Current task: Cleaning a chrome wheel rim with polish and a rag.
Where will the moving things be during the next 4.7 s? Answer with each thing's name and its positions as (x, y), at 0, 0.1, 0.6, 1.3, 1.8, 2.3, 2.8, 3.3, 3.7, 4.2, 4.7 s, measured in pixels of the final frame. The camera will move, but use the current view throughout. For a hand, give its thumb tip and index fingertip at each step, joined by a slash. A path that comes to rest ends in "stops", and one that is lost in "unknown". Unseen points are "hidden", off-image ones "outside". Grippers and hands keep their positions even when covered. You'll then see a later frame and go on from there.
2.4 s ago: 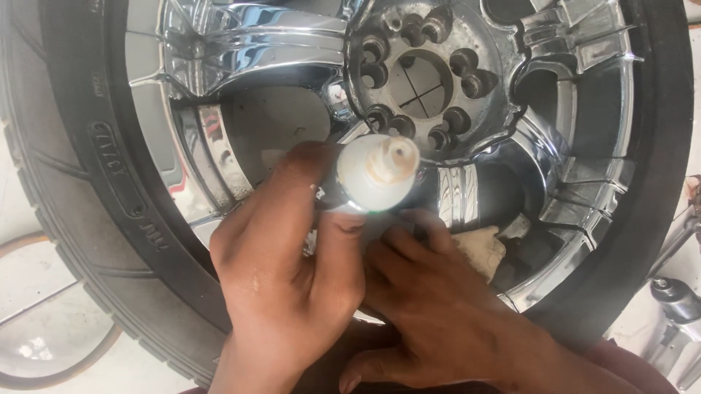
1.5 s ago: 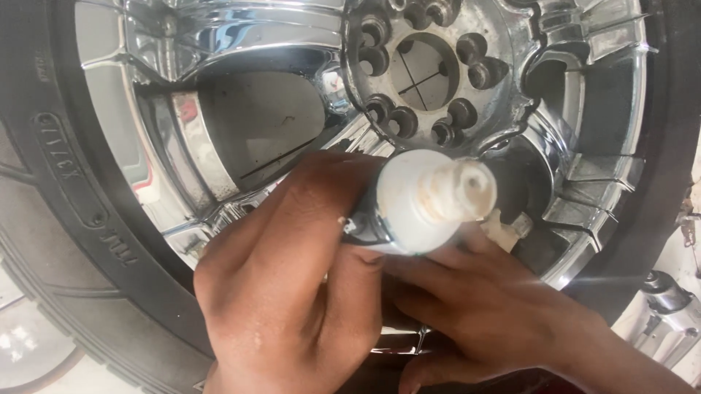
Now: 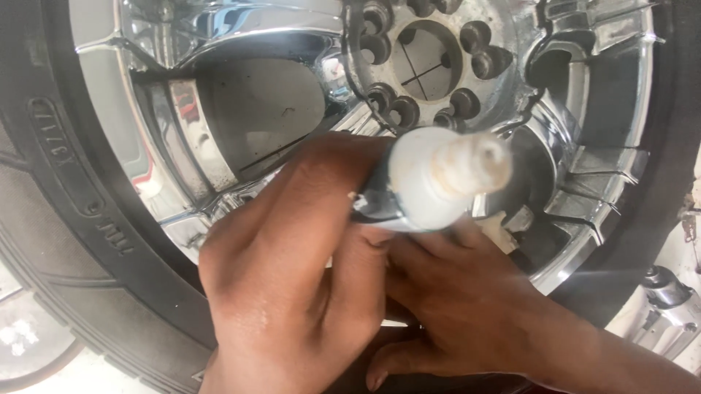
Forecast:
green and white polish tube: (407, 184) (399, 185) (369, 178) (367, 189) (434, 186) (447, 179) (482, 157) (433, 145) (420, 124) (296, 94) (405, 126)
beige rag: (494, 233) (491, 232) (477, 237) (467, 233) hidden hidden hidden hidden hidden hidden hidden
left hand: (381, 186)/(386, 169) (371, 182)/(381, 167) (365, 179)/(349, 155) (360, 187)/(343, 162) (377, 195)/(407, 165) (367, 201)/(398, 168) (396, 198)/(417, 157) (397, 183)/(389, 136) (368, 163)/(367, 121) (303, 136)/(260, 91) (370, 149)/(353, 121)
right hand: (370, 381)/(359, 275) (374, 378)/(367, 268) (340, 381)/(322, 261) (330, 371)/(317, 286) (385, 374)/(367, 284) (459, 336)/(408, 292) (369, 294)/(360, 272) (358, 293)/(361, 285) (349, 285)/(345, 252) (341, 292)/(320, 260) (330, 294)/(322, 263)

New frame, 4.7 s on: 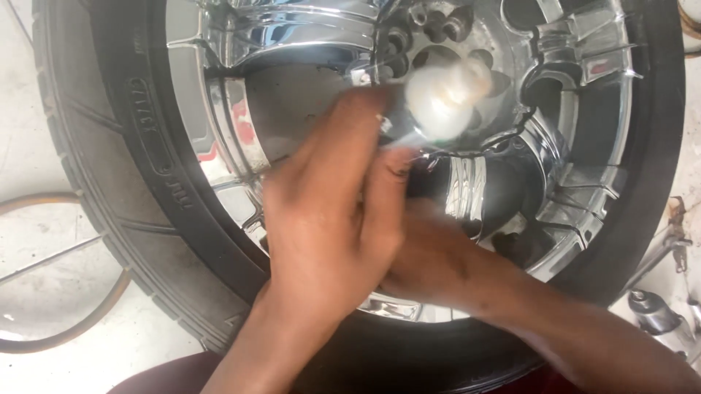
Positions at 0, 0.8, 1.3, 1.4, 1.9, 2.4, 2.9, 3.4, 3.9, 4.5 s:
green and white polish tube: (421, 117) (379, 110) (354, 108) (333, 108) (388, 101) (441, 107) (378, 116) (378, 103) stops
left hand: (396, 133)/(387, 112) (353, 135)/(352, 98) (337, 124)/(334, 106) (324, 132)/(323, 106) (355, 129)/(353, 97) (374, 147)/(386, 113) (358, 127)/(361, 98) (348, 135)/(358, 97) (350, 129)/(348, 92) (371, 119)/(358, 100)
right hand: (348, 270)/(341, 244) (350, 268)/(345, 253) (352, 268)/(344, 255) (350, 272)/(336, 257) (345, 264)/(339, 249) (338, 253)/(345, 247) (364, 260)/(346, 239) (350, 264)/(333, 237) (342, 250)/(318, 237) (358, 256)/(328, 245)

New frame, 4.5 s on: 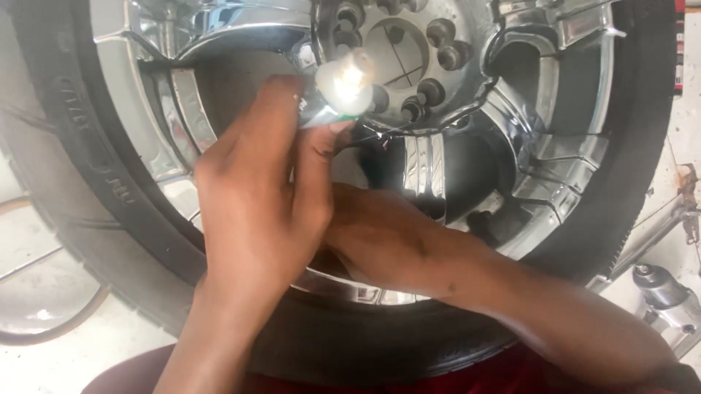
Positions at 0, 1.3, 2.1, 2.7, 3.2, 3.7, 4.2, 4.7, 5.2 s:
green and white polish tube: (331, 103) (365, 66) (306, 87) (337, 86) (326, 83) (321, 80) (329, 66) (345, 64) (344, 62)
left hand: (325, 116)/(309, 98) (366, 82)/(357, 70) (306, 94)/(294, 80) (331, 100)/(312, 56) (324, 105)/(303, 57) (316, 100)/(291, 52) (320, 93)/(293, 46) (340, 95)/(313, 43) (336, 92)/(317, 27)
right hand: (336, 244)/(308, 233) (351, 257)/(337, 245) (345, 268)/(317, 253) (360, 266)/(336, 262) (361, 269)/(333, 265) (340, 268)/(332, 267) (327, 282)/(306, 270) (327, 269)/(321, 242) (331, 269)/(328, 249)

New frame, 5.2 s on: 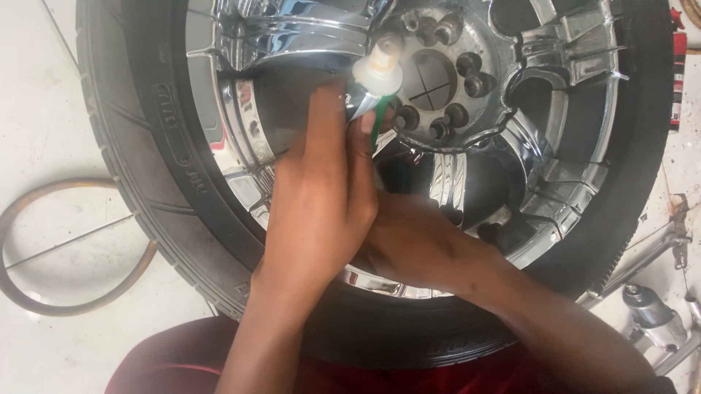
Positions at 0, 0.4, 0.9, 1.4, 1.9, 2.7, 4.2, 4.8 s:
green and white polish tube: (370, 103) (367, 104) (365, 108) (361, 108) (367, 109) (365, 104) (418, 179) (401, 174)
beige rag: hidden hidden hidden hidden hidden hidden (524, 197) (502, 219)
left hand: (364, 121)/(355, 81) (362, 123)/(347, 81) (360, 126)/(349, 85) (357, 126)/(343, 87) (358, 128)/(348, 86) (360, 123)/(346, 84) (391, 197)/(405, 160) (381, 191)/(394, 160)
right hand: (347, 250)/(345, 234) (358, 261)/(347, 246) (365, 263)/(356, 256) (367, 260)/(358, 255) (352, 249)/(360, 242) (374, 259)/(361, 254) (446, 198)/(473, 139) (441, 188)/(442, 156)

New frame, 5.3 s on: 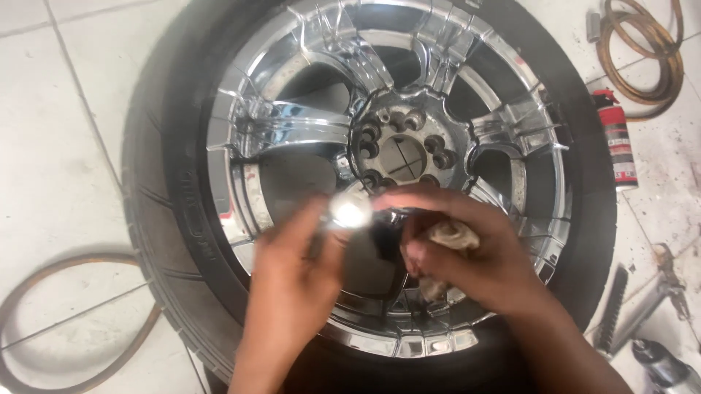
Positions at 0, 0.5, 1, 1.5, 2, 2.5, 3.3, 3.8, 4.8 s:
green and white polish tube: (346, 213) (322, 208) (324, 210) (339, 207) (345, 208) (352, 208) (337, 210) (333, 207) (311, 250)
left hand: (346, 223)/(346, 207) (323, 202)/(309, 176) (331, 200)/(321, 182) (339, 201)/(332, 177) (343, 203)/(337, 181) (342, 210)/(340, 192) (340, 206)/(326, 182) (338, 203)/(319, 183) (323, 254)/(329, 237)
right hand: (412, 253)/(391, 202) (428, 311)/(374, 282) (423, 339)/(382, 303) (420, 313)/(384, 305) (413, 313)/(372, 304) (417, 319)/(373, 304) (380, 304)/(362, 289) (364, 297)/(361, 288) (378, 307)/(377, 293)

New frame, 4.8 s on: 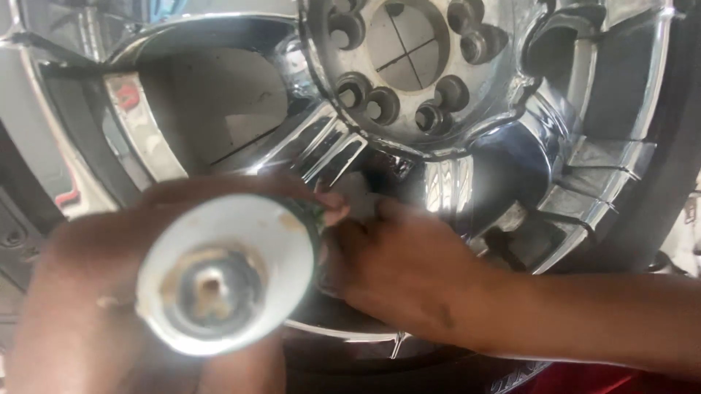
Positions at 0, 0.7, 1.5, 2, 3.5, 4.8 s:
green and white polish tube: (241, 268) (130, 300) (375, 182) (488, 270) (542, 265) (520, 273)
beige rag: hidden hidden (570, 248) (663, 380) outside outside
left hand: (265, 275)/(278, 234) (180, 236)/(216, 227) (366, 201)/(362, 140) (438, 278)/(452, 219) (491, 306)/(481, 216) (445, 295)/(440, 238)
right hand: (370, 291)/(367, 268) (351, 342)/(318, 300) (654, 188)/(638, 99) (492, 327)/(666, 251) (600, 290)/outside (611, 316)/outside

